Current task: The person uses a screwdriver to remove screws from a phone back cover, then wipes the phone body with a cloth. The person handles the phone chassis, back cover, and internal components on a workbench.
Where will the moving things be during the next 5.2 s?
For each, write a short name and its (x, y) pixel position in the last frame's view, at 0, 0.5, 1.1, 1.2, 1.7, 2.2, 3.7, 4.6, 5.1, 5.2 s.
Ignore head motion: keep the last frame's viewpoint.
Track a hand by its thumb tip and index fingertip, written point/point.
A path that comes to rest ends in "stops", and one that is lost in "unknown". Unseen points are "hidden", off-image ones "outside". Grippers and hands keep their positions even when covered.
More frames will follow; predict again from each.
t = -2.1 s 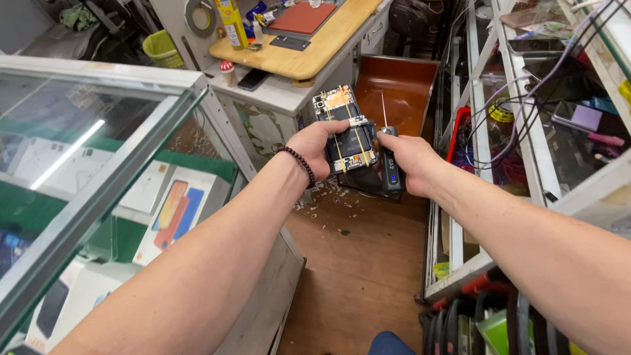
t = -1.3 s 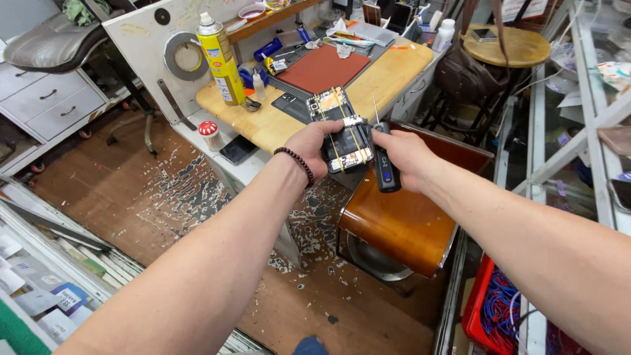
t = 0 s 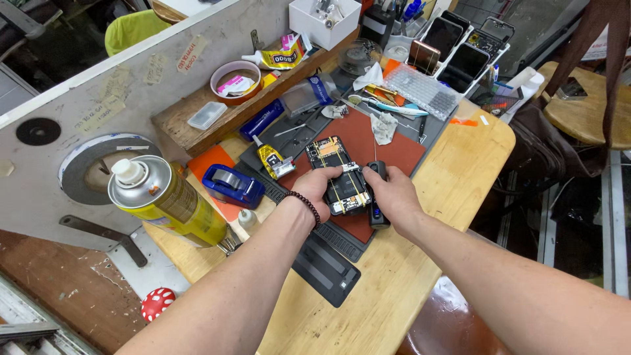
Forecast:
black electric screwdriver: (379, 195) (378, 197) (377, 196) (377, 195) (376, 195) (377, 194) (397, 120) stops
black motherboard cover plate with flap: (345, 184) (337, 187) (334, 188) (335, 186) (337, 189) (340, 190) (404, 133) (397, 114) stops
small silver phone speaker module: (350, 167) (346, 170) (343, 170) (343, 168) (343, 170) (340, 171) (348, 157) (345, 133) (349, 120) (352, 120)
left hand: (340, 167)/(345, 167) (337, 169)/(339, 167) (333, 169)/(333, 167) (333, 169)/(333, 167) (334, 169)/(336, 169) (331, 171)/(331, 170) (342, 158)/(339, 155) (324, 173)/(326, 173) (340, 181)/(336, 183) (339, 180)/(335, 181)
right hand: (367, 170)/(374, 177) (367, 170)/(373, 178) (366, 168)/(371, 179) (366, 169)/(371, 179) (366, 168)/(375, 174) (365, 168)/(370, 179) (355, 152)/(345, 158) (347, 136)/(347, 134) (347, 126)/(347, 126) (347, 147)/(346, 153)

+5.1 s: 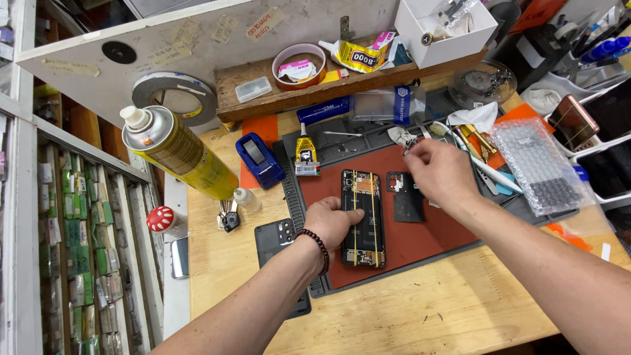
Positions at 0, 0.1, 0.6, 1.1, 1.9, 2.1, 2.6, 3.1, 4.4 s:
open phone chassis with rubber bands: (363, 218) (363, 215) (352, 193) (359, 208) (360, 211) (360, 211) (361, 211) (360, 211) (354, 215)
left hand: (361, 211)/(359, 209) (361, 209)/(360, 207) (335, 184)/(339, 184) (344, 197)/(345, 198) (344, 201)/(343, 202) (344, 201)/(343, 201) (345, 198)/(344, 201) (344, 198)/(344, 201) (335, 207)/(331, 209)
right hand: (407, 159)/(410, 157) (393, 181)/(391, 184) (368, 173)/(364, 178) (370, 185)/(367, 190) (376, 188)/(366, 193) (376, 188)/(366, 192) (375, 188)/(366, 193) (374, 189)/(366, 193) (404, 147)/(410, 133)

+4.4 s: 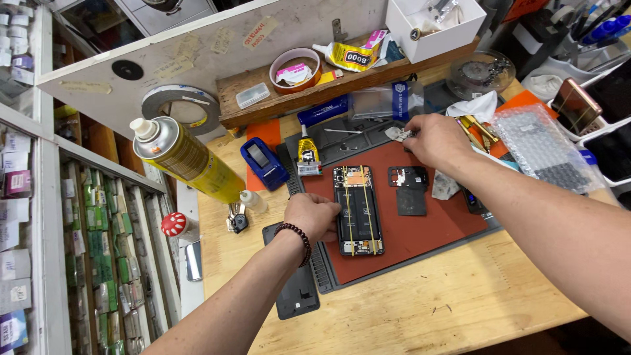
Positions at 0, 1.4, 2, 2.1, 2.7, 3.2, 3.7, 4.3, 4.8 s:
open phone chassis with rubber bands: (357, 211) (355, 212) (357, 211) (356, 209) (357, 195) (363, 194) stops
black phone back cover: (292, 274) (292, 274) (292, 274) (292, 274) (292, 274) (292, 274) (292, 271) (289, 258) (341, 206)
left hand: (340, 205)/(336, 208) (335, 204)/(332, 204) (347, 205)/(343, 199) (345, 203)/(343, 198) (345, 197)/(338, 195) (312, 240)/(270, 223) (265, 213)/(227, 205) (278, 239)/(258, 237) (354, 180)/(371, 190)
right hand: (406, 142)/(411, 128) (373, 205)/(374, 204) (375, 205)/(377, 199) (373, 204)/(374, 201) (369, 197)/(380, 199) (347, 204)/(339, 196) (297, 258)/(283, 223) (291, 220)/(295, 217) (400, 139)/(403, 145)

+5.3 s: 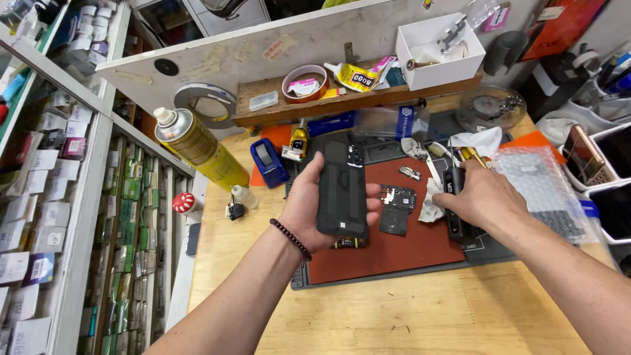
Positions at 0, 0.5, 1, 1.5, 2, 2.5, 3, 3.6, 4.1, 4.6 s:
black electric screwdriver: (456, 202) (487, 186) (515, 210) outside outside outside outside outside outside outside
black phone back cover: (342, 189) (350, 185) (413, 211) (451, 155) (453, 138) (437, 149) (427, 154) (423, 158) (425, 158) (429, 158)
left hand: (315, 152)/(365, 174) (315, 154)/(370, 165) (409, 160)/(449, 207) (421, 124)/(459, 135) (399, 125)/(456, 114) (386, 131)/(443, 127) (392, 131)/(431, 133) (398, 135)/(429, 133) (406, 135)/(439, 136) (434, 156)/(447, 141)
right hand: (434, 203)/(462, 182) (464, 164)/(465, 175) (502, 156)/(472, 171) (564, 168)/(532, 172) (590, 221)/(527, 184) (560, 238)/(504, 200) (545, 235)/(495, 197) (553, 229)/(503, 189) (557, 229)/(505, 191) (558, 235)/(500, 195)

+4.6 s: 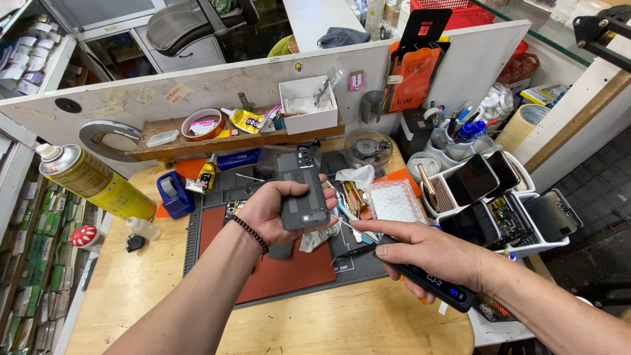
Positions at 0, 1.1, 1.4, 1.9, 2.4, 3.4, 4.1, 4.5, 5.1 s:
black electric screwdriver: (426, 274) (418, 271) (419, 268) (419, 263) (418, 259) (418, 247) (418, 247) (420, 245) (419, 241)
black phone back cover: (301, 190) (303, 198) (305, 199) (305, 204) (308, 206) (307, 214) (306, 219) stops
left hand: (306, 189)/(322, 176) (308, 198)/(329, 190) (310, 199)/(332, 189) (311, 204)/(332, 194) (314, 206)/(333, 198) (309, 215)/(335, 208) (307, 219)/(334, 213) stops
right hand: (377, 253)/(352, 221) (374, 250)/(348, 221) (372, 243)/(349, 217) (373, 237)/(352, 213) (376, 234)/(355, 211) (378, 222)/(356, 202) (378, 220)/(357, 201) (379, 218)/(360, 199) (382, 213)/(362, 196)

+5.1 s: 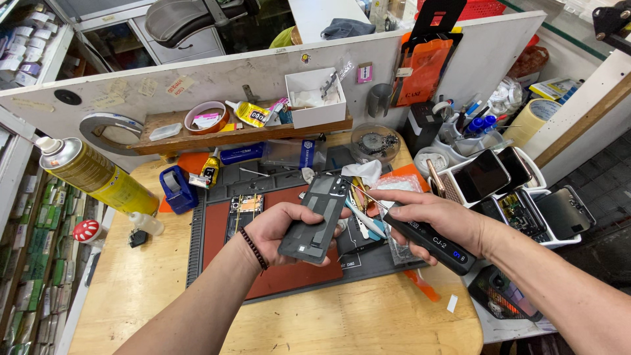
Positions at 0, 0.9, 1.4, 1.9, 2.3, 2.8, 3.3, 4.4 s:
black electric screwdriver: (429, 239) (430, 233) (409, 203) (400, 200) (372, 222) (410, 246) (405, 261) (402, 256)
black phone back cover: (315, 219) (313, 221) (318, 225) (337, 175) (315, 186) (283, 169) (292, 167) (295, 170)
left hand: (316, 218)/(344, 213) (314, 221)/(343, 220) (314, 231)/(340, 227) (283, 176)/(320, 185) (322, 178)/(329, 167) (291, 155)/(301, 150) (298, 151)/(310, 147) (301, 156)/(312, 152)
right hand: (392, 210)/(370, 191) (396, 204)/(370, 189) (379, 184)/(368, 160) (377, 179)/(382, 162) (353, 201)/(359, 182) (376, 214)/(364, 182) (367, 235)/(350, 197) (365, 228)/(350, 196)

